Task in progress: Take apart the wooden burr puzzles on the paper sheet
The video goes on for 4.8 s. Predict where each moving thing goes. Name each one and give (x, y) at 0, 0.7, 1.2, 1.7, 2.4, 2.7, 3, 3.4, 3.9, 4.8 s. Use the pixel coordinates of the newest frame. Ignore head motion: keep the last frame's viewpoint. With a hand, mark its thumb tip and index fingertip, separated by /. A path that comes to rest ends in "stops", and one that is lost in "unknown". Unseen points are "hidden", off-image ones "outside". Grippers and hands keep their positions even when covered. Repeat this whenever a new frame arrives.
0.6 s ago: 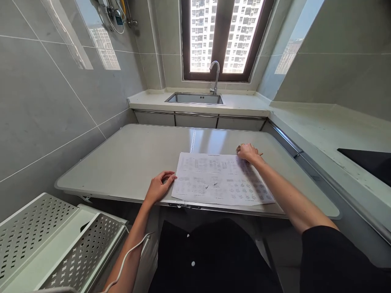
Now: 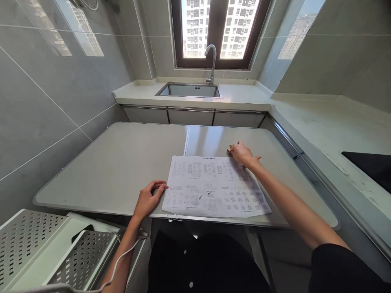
light wooden burr puzzle: (230, 151) (199, 183) (197, 193) (198, 181) (204, 184) (203, 181) (203, 181) (206, 176) (208, 180) (203, 174)
left hand: (166, 185)/(166, 184) (167, 185)/(168, 184) (201, 206)/(201, 186) (201, 192)/(199, 172) (206, 189)/(206, 181) (207, 189)/(202, 177) (208, 188)/(202, 177) (211, 183)/(204, 174) (212, 188)/(207, 177) (208, 180)/(201, 172)
right hand: (232, 152)/(233, 155) (204, 189)/(200, 192) (204, 202)/(198, 203) (198, 189)/(191, 187) (209, 190)/(197, 194) (207, 187)/(200, 190) (206, 186)/(204, 191) (208, 182)/(206, 187) (211, 187)/(209, 195) (205, 180)/(203, 173)

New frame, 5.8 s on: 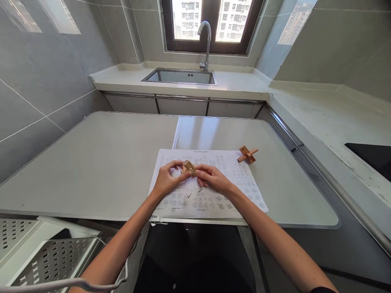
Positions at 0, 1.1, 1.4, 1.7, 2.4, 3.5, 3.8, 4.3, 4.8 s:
light wooden burr puzzle: (189, 168) (188, 170) (186, 170) (188, 172) (190, 178) (183, 176) (178, 169) (167, 156) (167, 156)
left hand: (189, 173)/(185, 166) (182, 169)/(172, 162) (178, 167)/(168, 163) (183, 172)/(175, 162) (194, 191)/(195, 169) (191, 181)/(191, 168) (183, 171)/(183, 161) (173, 158)/(173, 150) (173, 158)/(170, 146)
right hand: (196, 173)/(191, 174) (198, 167)/(199, 177) (197, 167)/(196, 175) (196, 168)/(195, 173) (195, 170)/(195, 172) (199, 164)/(199, 164) (212, 155)/(210, 157) (242, 146)/(231, 151) (245, 149)/(243, 154)

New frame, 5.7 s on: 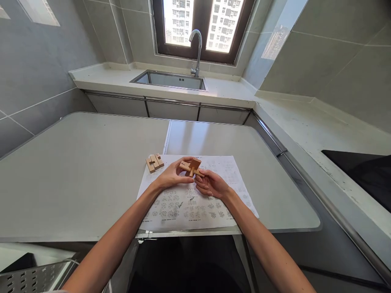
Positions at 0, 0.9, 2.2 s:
reddish-brown wooden cross puzzle: (193, 168) (192, 170) (200, 160)
left hand: (195, 182)/(197, 161) (198, 184)/(193, 158) (189, 167)/(189, 168)
right hand: (199, 170)/(203, 182) (199, 165)/(199, 170) (209, 159)/(210, 164)

